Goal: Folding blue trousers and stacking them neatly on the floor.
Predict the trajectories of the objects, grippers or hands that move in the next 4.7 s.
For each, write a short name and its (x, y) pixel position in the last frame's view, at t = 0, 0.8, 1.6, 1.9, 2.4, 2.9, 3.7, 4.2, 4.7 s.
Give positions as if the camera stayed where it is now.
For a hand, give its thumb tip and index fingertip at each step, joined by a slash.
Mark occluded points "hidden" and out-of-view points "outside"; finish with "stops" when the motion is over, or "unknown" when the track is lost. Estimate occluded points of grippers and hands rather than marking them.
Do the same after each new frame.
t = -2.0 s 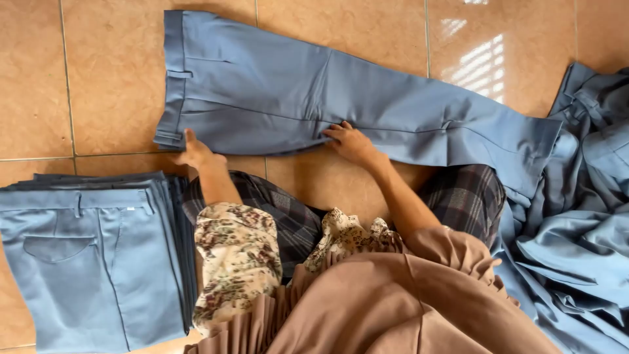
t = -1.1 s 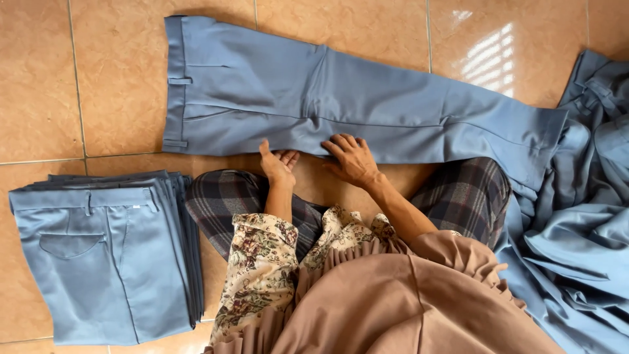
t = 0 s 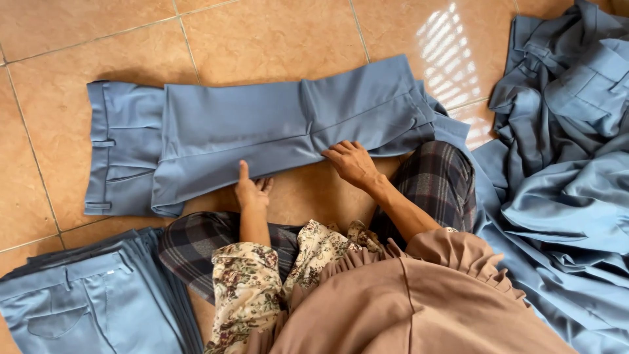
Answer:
blue trousers: (265, 133) (241, 134) (243, 137) (241, 138) (244, 134) (260, 140) (290, 116) (261, 133) (263, 132)
left hand: (242, 158)/(246, 172) (259, 169)/(261, 157) (255, 178)/(252, 175) (258, 182)/(255, 176) (267, 182)/(265, 175) (301, 159)/(284, 139) (376, 115)/(367, 105) (273, 146)/(268, 142) (306, 139)/(304, 124)
right hand: (330, 157)/(325, 154) (360, 122)/(371, 108) (363, 148)/(371, 147) (359, 140)/(375, 138) (371, 109)/(380, 90) (391, 100)/(392, 86) (411, 89)/(408, 69) (314, 129)/(310, 107) (315, 123)/(308, 106)

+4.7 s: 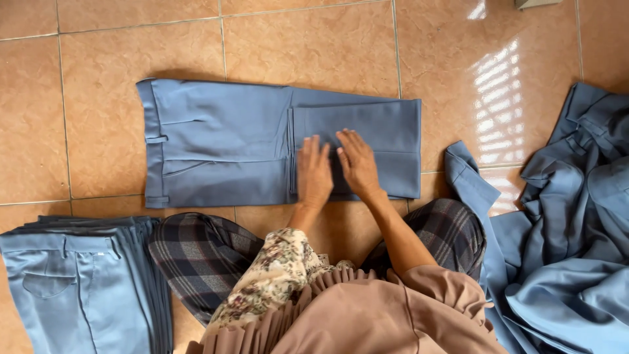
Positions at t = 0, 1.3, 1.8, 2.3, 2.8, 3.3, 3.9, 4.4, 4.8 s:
blue trousers: (285, 146) (281, 147) (324, 143) (326, 151) (313, 152) (322, 157) stops
left hand: (327, 160)/(328, 145) (313, 160)/(298, 139) (356, 177)/(345, 158) (265, 149)/(281, 160) (260, 174)/(254, 171) (271, 199)/(254, 178) (302, 178)/(292, 161) stops
right hand: (339, 149)/(336, 132) (403, 160)/(422, 143) (434, 137)/(439, 112) (297, 175)/(300, 145) (355, 169)/(355, 158) (374, 168)/(368, 155) (357, 168)/(360, 149) (299, 171)/(303, 146) (369, 116)/(378, 95)

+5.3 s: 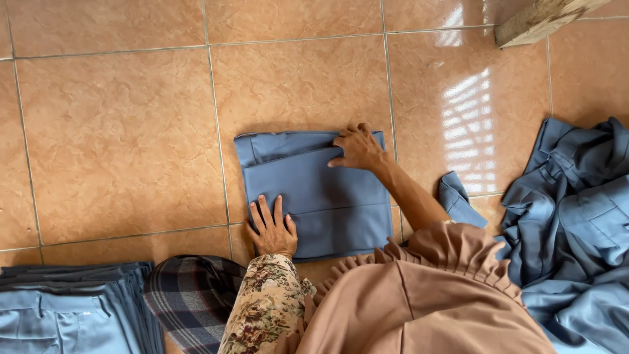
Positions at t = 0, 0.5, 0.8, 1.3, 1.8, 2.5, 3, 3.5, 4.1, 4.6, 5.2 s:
blue trousers: (314, 193) (316, 194) (313, 194) (310, 197) (312, 207) (303, 213) (244, 250) (301, 186) (301, 182) (301, 181) (286, 218)
left hand: (286, 215)/(279, 195) (286, 216)/(280, 195) (286, 215)/(278, 195) (282, 214)/(274, 195) (279, 213)/(273, 197) (266, 236)/(250, 229) (270, 242)/(223, 224) (306, 243)/(303, 252) (298, 238)/(284, 234) (297, 239)/(285, 236) (281, 269)/(268, 261)
right hand: (331, 165)/(338, 146) (368, 146)/(376, 141) (361, 142)/(367, 121) (358, 197)/(373, 179) (364, 199)/(382, 179) (328, 266)/(330, 218) (307, 259)/(312, 239) (333, 225)/(339, 218) (352, 184)/(363, 175) (362, 180)/(368, 178) (355, 185)/(360, 187)

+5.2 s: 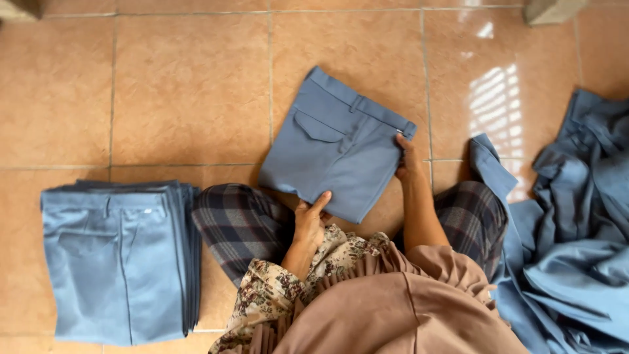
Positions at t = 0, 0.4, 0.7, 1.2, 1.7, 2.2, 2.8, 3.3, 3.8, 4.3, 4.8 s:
blue trousers: (336, 146) (294, 148) (110, 219) (97, 310) (84, 316) (84, 316) (84, 316) hidden hidden hidden hidden
blue trousers: hidden hidden hidden hidden hidden hidden hidden outside outside (623, 351) outside
left hand: (329, 192)/(315, 190) (262, 181)/(262, 170) (92, 276)/(85, 259) outside outside (133, 245)/(109, 242) (253, 175)/(245, 168) (450, 210)/(456, 196) (538, 336)/(559, 325) (551, 234)/(553, 220) (559, 258)/(584, 252)
right hand: (398, 130)/(401, 140) (367, 91)/(365, 86) (169, 104)/(173, 92) (160, 241)/(173, 216) (181, 239)/(174, 216) (168, 224)/(158, 200) (283, 175)/(292, 151) (469, 216)/(496, 205) outside outside outside

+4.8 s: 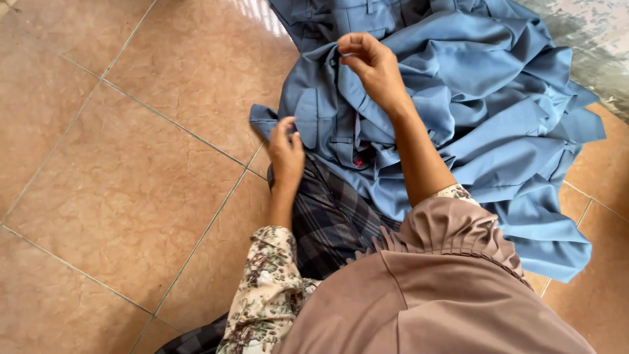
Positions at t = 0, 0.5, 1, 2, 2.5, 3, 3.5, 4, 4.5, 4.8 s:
blue trousers: (403, 103) (401, 108) (344, 106) (363, 122) (339, 141) (349, 134) (356, 132) (359, 129) (298, 73) (281, 141)
left hand: (296, 137)/(294, 120) (343, 163)/(340, 167) (192, 202)/(190, 193) (210, 185)/(203, 176) (176, 224)/(163, 218) (229, 245)/(220, 223) (219, 238)/(217, 216) (193, 217)/(193, 200) unknown
right hand: (345, 60)/(340, 45) (432, 128)/(408, 109) (381, 48)/(386, 51) (271, 112)/(270, 110) (220, 205)/(211, 205) (264, 189)/(257, 201) (338, 187)/(332, 184) (349, 172)/(353, 166) (270, 46)/(254, 34) (253, 179)/(245, 179)

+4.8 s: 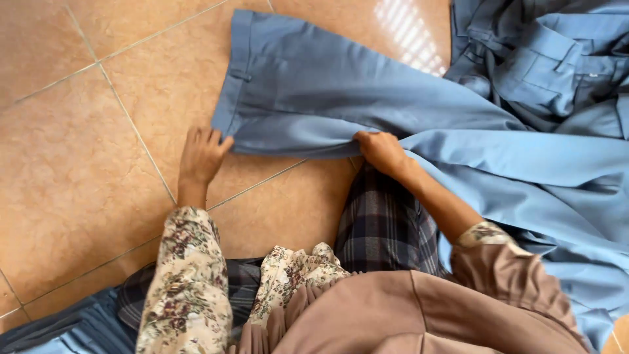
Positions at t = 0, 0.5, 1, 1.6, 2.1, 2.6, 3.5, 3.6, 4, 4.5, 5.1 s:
blue trousers: (413, 123) (327, 127) (280, 135) (234, 134) (180, 176) (172, 172) (158, 193) (159, 196) (151, 189) (177, 172) (185, 161)
left hand: (225, 134)/(226, 139) (138, 200)/(142, 202) (189, 184)/(214, 204) (125, 185)/(147, 183) (148, 223)/(154, 231) (191, 175)/(206, 168) (143, 231)/(158, 230) (144, 235)/(139, 250) (224, 216)/(218, 208) (234, 206)/(232, 196) (246, 191)/(243, 191)
right hand: (366, 137)/(359, 133) (270, 155)/(264, 157) (226, 171)/(220, 174) (296, 159)/(294, 160) (279, 170)/(276, 167) (296, 156)/(294, 158) (345, 162)/(333, 164) (342, 153)/(331, 152) (315, 154)/(328, 145) (342, 120)/(350, 110) (350, 113)/(357, 100)

